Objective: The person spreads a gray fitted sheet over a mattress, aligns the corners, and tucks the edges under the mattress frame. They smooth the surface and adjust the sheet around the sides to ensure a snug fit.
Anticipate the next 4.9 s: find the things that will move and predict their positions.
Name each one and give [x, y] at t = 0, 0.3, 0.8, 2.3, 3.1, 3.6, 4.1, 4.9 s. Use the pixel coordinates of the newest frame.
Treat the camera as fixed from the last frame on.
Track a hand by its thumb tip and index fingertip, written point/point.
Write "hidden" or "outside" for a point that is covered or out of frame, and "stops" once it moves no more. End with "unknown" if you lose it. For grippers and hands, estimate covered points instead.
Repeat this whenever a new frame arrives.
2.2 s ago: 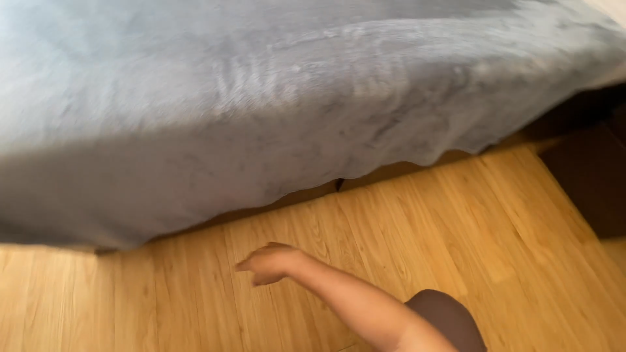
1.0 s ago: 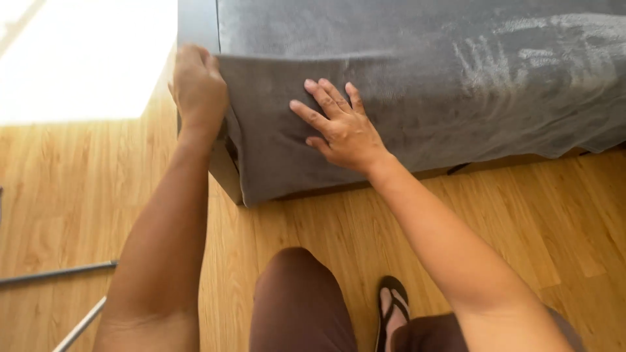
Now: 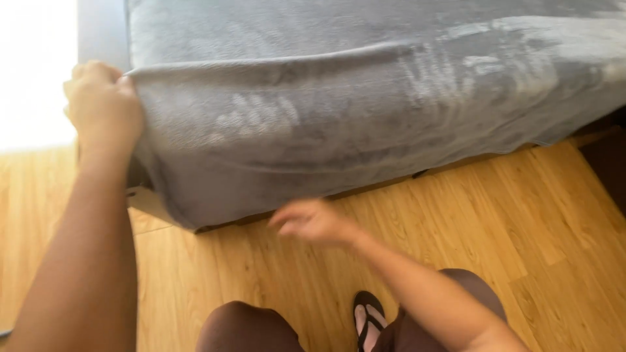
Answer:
gray plush sheet: [352, 88] [344, 86] [346, 87] [351, 75] [348, 34] outside outside outside
left hand: [119, 78]/[118, 84] [120, 71]/[120, 75] [147, 81]/[148, 77] [147, 69]/[149, 70] [133, 51]/[96, 56] [120, 42]/[75, 33] [120, 25]/[99, 9] [113, 57]/[112, 66]
right hand: [285, 226]/[272, 220] [322, 187]/[314, 184] [281, 198]/[268, 190] [241, 245]/[222, 237] [212, 136]/[193, 102] [226, 123]/[162, 90] [140, 135]/[142, 133] [96, 45]/[124, 36]

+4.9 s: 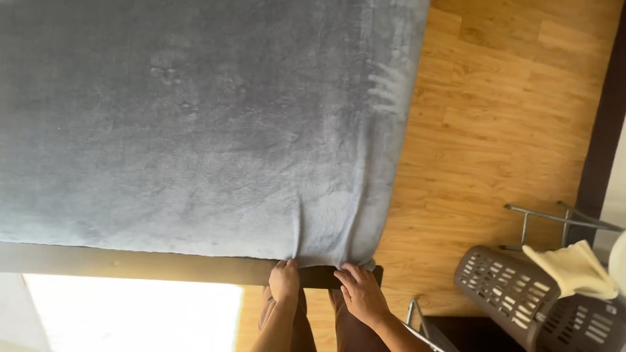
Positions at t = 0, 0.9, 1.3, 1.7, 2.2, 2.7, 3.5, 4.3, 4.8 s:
gray plush sheet: [210, 127] [228, 144] [237, 149] [242, 151] [246, 149] [232, 152] [210, 161] [229, 161] [224, 165]
left hand: [288, 272]/[293, 274] [334, 296]/[341, 282] [343, 303]/[343, 272] [345, 288]/[338, 260] [316, 290]/[324, 284] [268, 254]/[274, 258] [274, 256]/[271, 263] [241, 252]/[243, 254] [232, 250]/[229, 252]
right hand: [344, 285]/[336, 273] [355, 285]/[349, 272] [361, 286]/[355, 271] [351, 280]/[350, 264] [346, 275]/[351, 272] [332, 288]/[324, 273] [317, 284]/[309, 276] [319, 279]/[308, 267] [316, 277]/[301, 263]

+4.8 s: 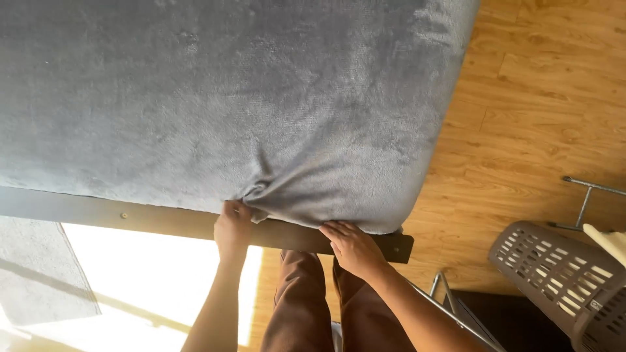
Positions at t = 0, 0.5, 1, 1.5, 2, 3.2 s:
gray plush sheet: [230, 108] [230, 105] [229, 104] [221, 95] [229, 100] [181, 94]
left hand: [241, 206]/[239, 208] [286, 219]/[290, 219] [304, 248]/[317, 228] [307, 238]/[311, 222] [319, 239]/[309, 227] [218, 221]/[222, 221]
right hand: [334, 240]/[318, 224] [328, 232]/[322, 221] [322, 241]/[319, 232] [323, 230]/[317, 221] [353, 238]/[336, 221] [265, 222]/[265, 214]

